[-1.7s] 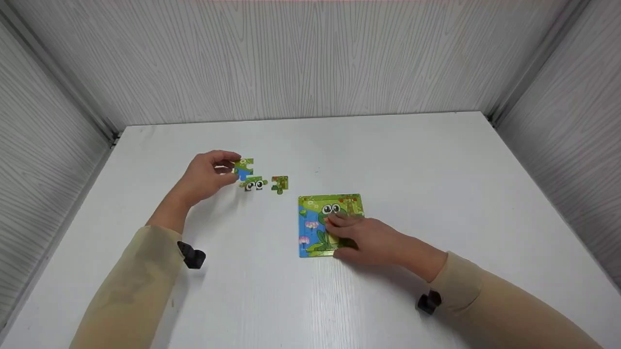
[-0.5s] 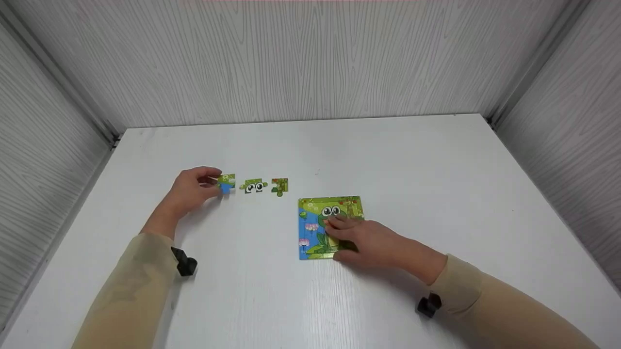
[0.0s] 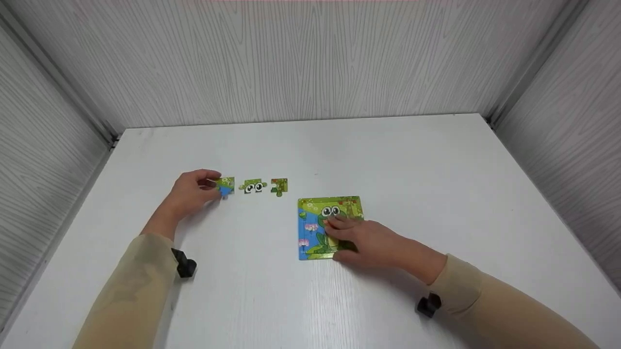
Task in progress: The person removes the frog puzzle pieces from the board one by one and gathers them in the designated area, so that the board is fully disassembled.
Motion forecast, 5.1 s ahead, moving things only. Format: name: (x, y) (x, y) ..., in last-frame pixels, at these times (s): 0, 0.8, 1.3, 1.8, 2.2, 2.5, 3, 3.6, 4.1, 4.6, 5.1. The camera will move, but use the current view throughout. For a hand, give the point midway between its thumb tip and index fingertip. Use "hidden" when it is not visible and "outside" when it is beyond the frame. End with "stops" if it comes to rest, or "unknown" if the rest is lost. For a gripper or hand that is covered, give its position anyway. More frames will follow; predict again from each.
left hand: (218, 180) (217, 182) (216, 182) (216, 182) (216, 180) (224, 176) (276, 185) (330, 204) (341, 212) (341, 217) (340, 219)

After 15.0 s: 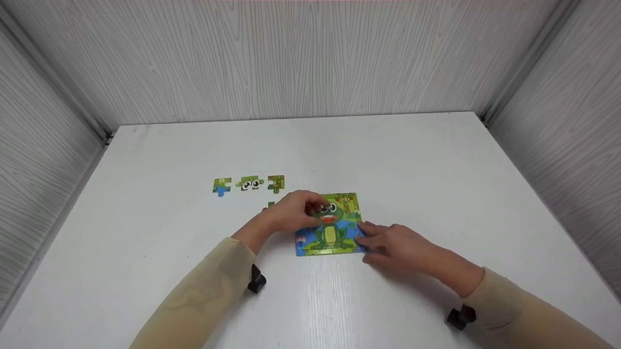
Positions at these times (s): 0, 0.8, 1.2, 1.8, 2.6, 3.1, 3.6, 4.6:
right hand: (356, 244) (345, 244) (340, 245) stops

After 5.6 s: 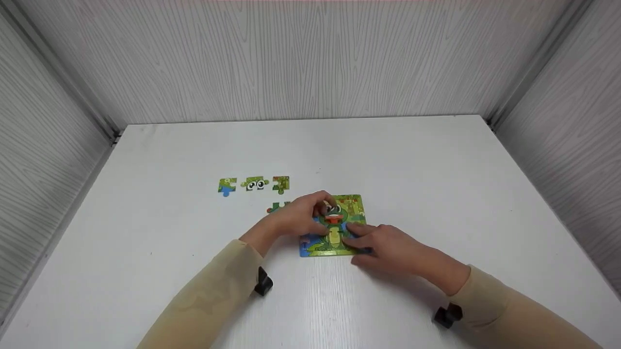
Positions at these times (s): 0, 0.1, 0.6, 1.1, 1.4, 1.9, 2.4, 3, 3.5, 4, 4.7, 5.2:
frog mouth puzzle piece: (334, 219) (335, 221) (334, 220) (333, 219) (333, 219) (333, 213) (320, 206) (286, 200) (262, 202) (253, 206) stops
left hand: (329, 215) (329, 215) (330, 216) (330, 215) (330, 214) (328, 208) (315, 201) (282, 194) (258, 197) (250, 201) stops

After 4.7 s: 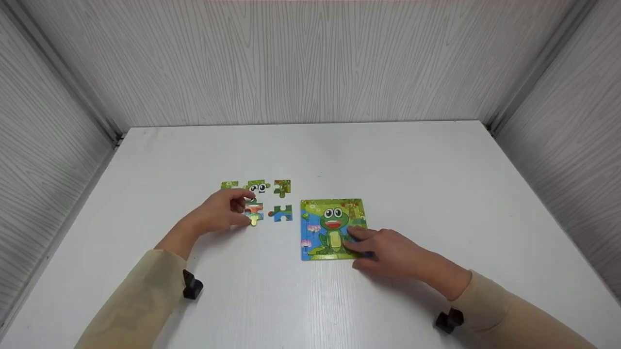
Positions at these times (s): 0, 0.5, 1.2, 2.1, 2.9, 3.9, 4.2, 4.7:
left hand: (249, 205) (248, 206) (249, 206) (248, 206) (248, 205) (307, 209) (317, 215) (318, 222)

